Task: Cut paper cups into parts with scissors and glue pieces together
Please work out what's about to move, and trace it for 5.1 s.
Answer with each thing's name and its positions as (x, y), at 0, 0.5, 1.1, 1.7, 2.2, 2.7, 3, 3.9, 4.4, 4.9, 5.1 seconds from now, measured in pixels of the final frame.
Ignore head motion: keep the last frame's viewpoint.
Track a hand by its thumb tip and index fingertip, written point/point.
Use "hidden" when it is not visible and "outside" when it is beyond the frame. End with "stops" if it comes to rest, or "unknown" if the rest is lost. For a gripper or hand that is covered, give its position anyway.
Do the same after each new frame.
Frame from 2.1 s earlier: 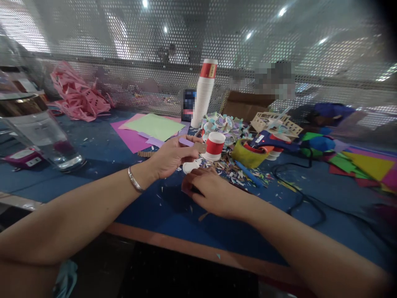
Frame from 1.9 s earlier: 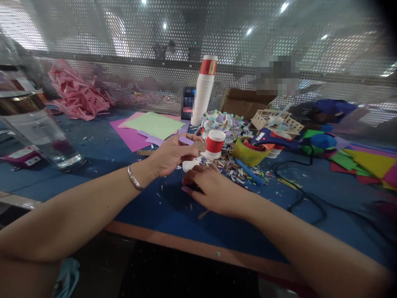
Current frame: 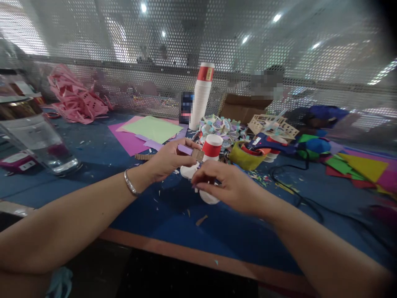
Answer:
purple paper strip with cardboard tab: (186, 151) (189, 156) (191, 159) (192, 158) (192, 159) (189, 154) (191, 155) (194, 148) (196, 152) (196, 152) (202, 147)
short purple paper strip: (195, 185) (205, 164) hidden hidden hidden (209, 163) hidden hidden (215, 166) (217, 164) (221, 160)
left hand: (200, 164)/(199, 150) (199, 169)/(201, 155) (201, 173)/(203, 157) (204, 174)/(204, 157) (208, 172)/(204, 153) (206, 165)/(201, 150) (205, 163)/(201, 155) (200, 159)/(205, 158) (209, 158)/(205, 159) (209, 157)/(207, 159) (212, 164)/(207, 163)
right hand: (198, 185)/(194, 186) (205, 164)/(211, 159) (206, 166)/(209, 158) (207, 167)/(207, 154) (206, 168)/(207, 154) (206, 167)/(207, 153) (207, 165)/(208, 157) (210, 160)/(212, 154) (205, 166)/(208, 152) (208, 164)/(207, 150) (212, 160)/(213, 148)

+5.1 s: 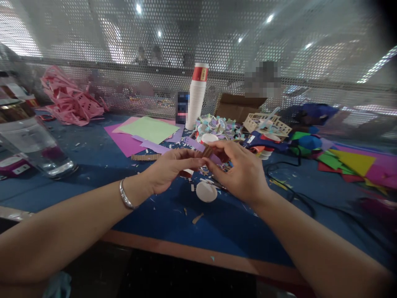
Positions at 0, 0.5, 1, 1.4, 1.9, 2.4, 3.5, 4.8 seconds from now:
purple paper strip with cardboard tab: (197, 147) (202, 143) (199, 145) (190, 157) (187, 159) (187, 152) (174, 138) (176, 141)
white paper cup bottom: (207, 191) (206, 192) (197, 167) (194, 153) (197, 151) (200, 149) hidden hidden
left hand: (207, 163)/(202, 162) (220, 209)/(206, 181) (200, 182)/(199, 159) (200, 174)/(193, 135) (203, 164)/(192, 135) (200, 159)/(191, 136) (185, 142)/(172, 128) (189, 148)/(182, 133)
right hand: (207, 159)/(208, 147) (209, 155)/(212, 146) (209, 158)/(210, 147) (204, 167)/(200, 155) (204, 166)/(199, 154) (208, 159)/(205, 148) (193, 173)/(190, 172) (187, 178)/(190, 168)

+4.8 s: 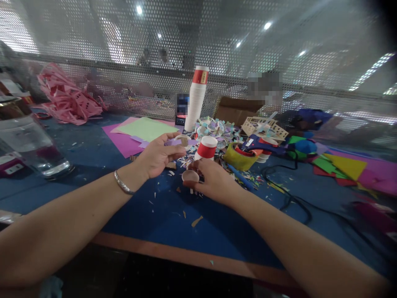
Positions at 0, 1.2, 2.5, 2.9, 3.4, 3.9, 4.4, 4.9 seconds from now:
purple paper strip with cardboard tab: (176, 142) (184, 160) (184, 161) (186, 158) hidden hidden hidden hidden
white paper cup bottom: (190, 177) (203, 160) (199, 160) (198, 160) stops
left hand: (189, 150)/(182, 134) (199, 173)/(198, 153) (201, 174)/(198, 156) (202, 171)/(199, 155) (198, 158)/(194, 153) (199, 160)/(191, 151) (202, 161)/(197, 153) (200, 157)/(199, 154)
right hand: (186, 181)/(190, 170) (199, 167)/(203, 151) (198, 166)/(201, 163) (198, 166)/(201, 161) (199, 166)/(201, 162) (198, 169)/(199, 164) (197, 166)/(197, 163) (198, 164)/(195, 162)

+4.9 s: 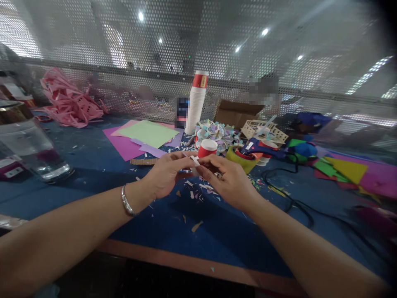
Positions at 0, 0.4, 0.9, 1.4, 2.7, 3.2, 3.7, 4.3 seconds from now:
left hand: (200, 161)/(199, 158) (202, 165)/(199, 155) (203, 164)/(201, 151) (200, 156)/(199, 158) (204, 160)/(194, 158) (195, 164)/(191, 153) (197, 166)/(196, 151) (199, 165)/(193, 150)
right hand: (198, 168)/(195, 165) (200, 167)/(198, 167) (203, 166)/(202, 168) (203, 167)/(198, 165) (204, 167)/(199, 170) (208, 163)/(202, 162) (211, 159)/(208, 157) (214, 158)/(212, 159)

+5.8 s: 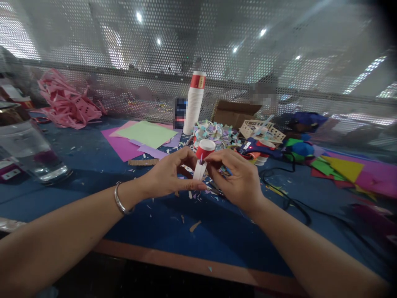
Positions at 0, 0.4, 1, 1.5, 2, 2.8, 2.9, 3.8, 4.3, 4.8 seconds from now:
left hand: (206, 188)/(199, 167) (202, 191)/(204, 164) (204, 195)/(202, 167) (204, 193)/(195, 164) (204, 192)/(196, 163) (202, 196)/(200, 166) (202, 196)/(199, 165) (201, 187)/(197, 163) (199, 185)/(195, 159) (202, 179)/(204, 164)

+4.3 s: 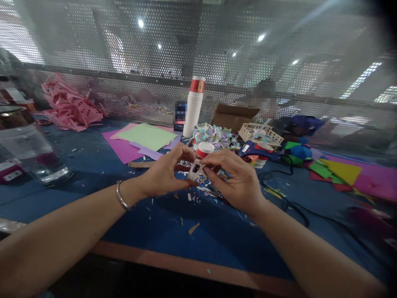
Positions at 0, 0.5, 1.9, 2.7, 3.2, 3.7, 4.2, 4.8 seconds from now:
white paper cup bottom: (194, 171) (195, 170) (190, 168) (190, 167) (194, 161) (194, 160) (193, 156) (190, 153)
white paper cup bottom: (198, 173) (198, 173) (190, 174) (190, 174) hidden hidden hidden hidden
left hand: (198, 187)/(194, 161) (201, 181)/(203, 166) (195, 177)/(204, 147) (197, 178)/(194, 167) (195, 178)/(196, 154) (192, 173)/(197, 150) (189, 166)/(191, 145) (188, 158)/(189, 144)
right hand: (208, 169)/(201, 167) (202, 167)/(205, 164) (200, 172)/(197, 167) (199, 172)/(200, 170) (205, 160)/(205, 165) (211, 156)/(213, 166) (209, 159)/(212, 169) (207, 159)/(210, 169)

